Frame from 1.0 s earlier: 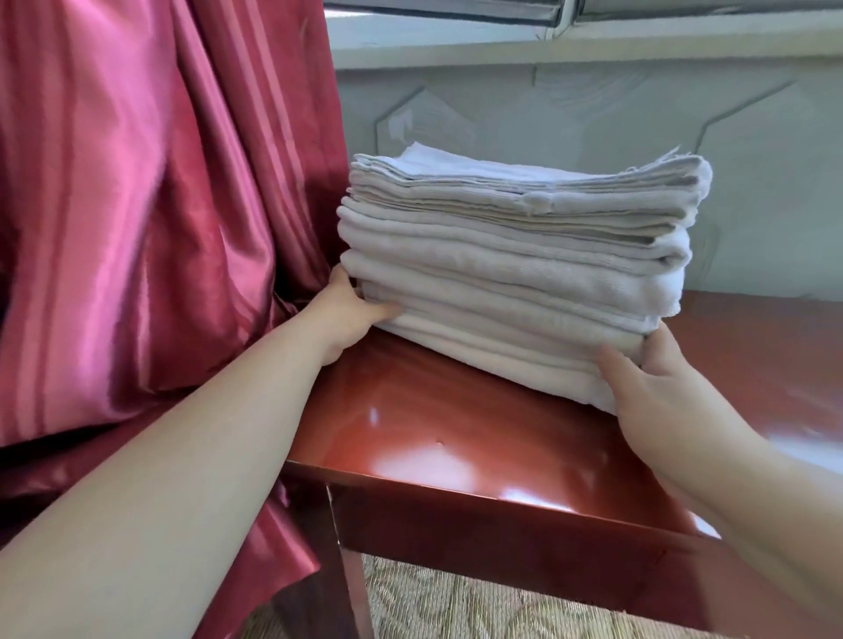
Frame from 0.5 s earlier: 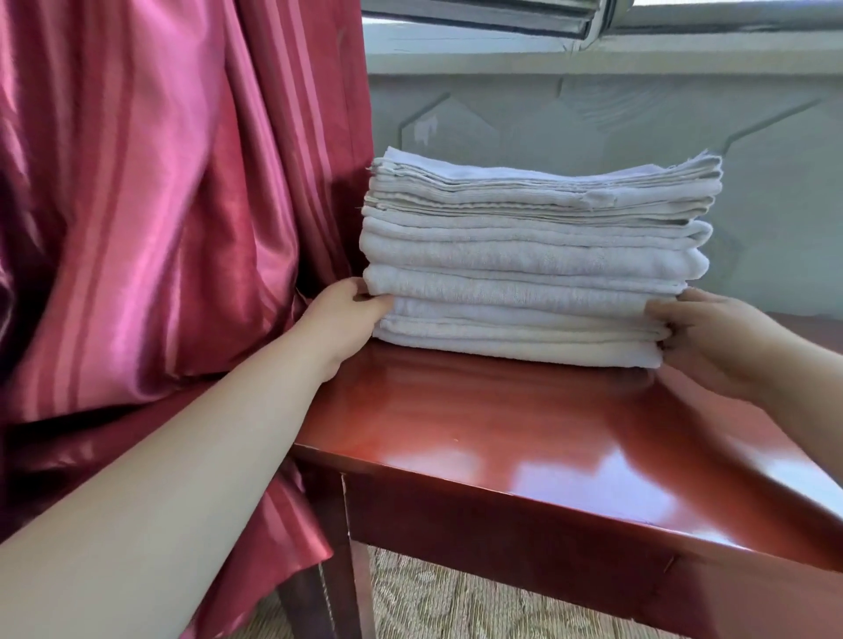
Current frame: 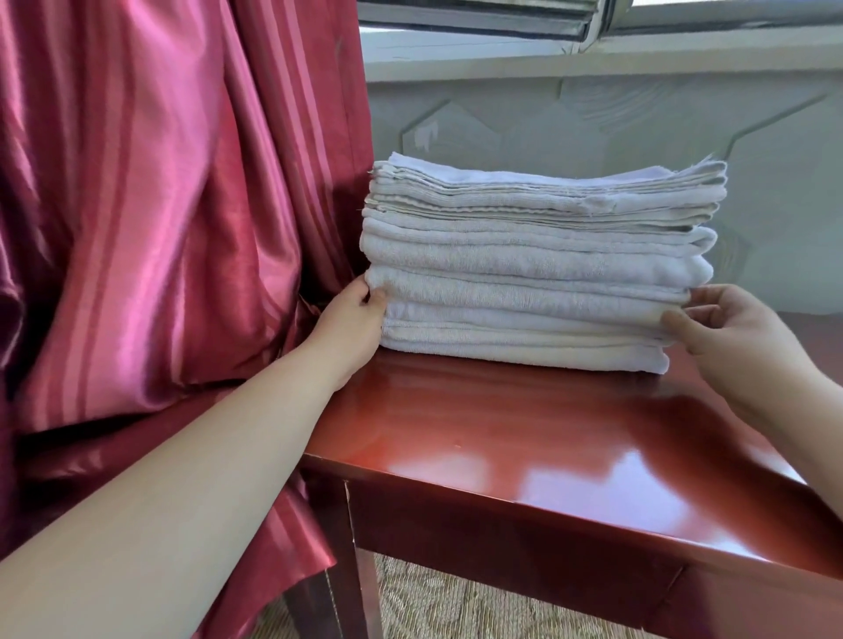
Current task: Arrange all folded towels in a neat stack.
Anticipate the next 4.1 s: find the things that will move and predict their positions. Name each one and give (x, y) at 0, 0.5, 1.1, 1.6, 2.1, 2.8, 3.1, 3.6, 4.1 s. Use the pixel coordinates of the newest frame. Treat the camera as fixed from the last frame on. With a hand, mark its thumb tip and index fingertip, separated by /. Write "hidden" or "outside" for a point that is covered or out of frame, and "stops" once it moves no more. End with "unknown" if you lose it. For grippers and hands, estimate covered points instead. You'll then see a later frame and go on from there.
left hand: (383, 287)/(397, 272) (393, 248)/(385, 253) (380, 239)/(367, 278) (391, 242)/(389, 266) (385, 226)/(356, 280) (371, 240)/(368, 255) (358, 269)/(364, 271) (465, 335)/(446, 338) (482, 352)/(464, 338)
right hand: (666, 312)/(671, 300) (699, 265)/(700, 269) (682, 263)/(687, 267) (707, 263)/(701, 261) (723, 257)/(722, 263) (711, 269)/(711, 271) (692, 282)/(696, 283) (610, 348)/(611, 342) (588, 368)/(587, 348)

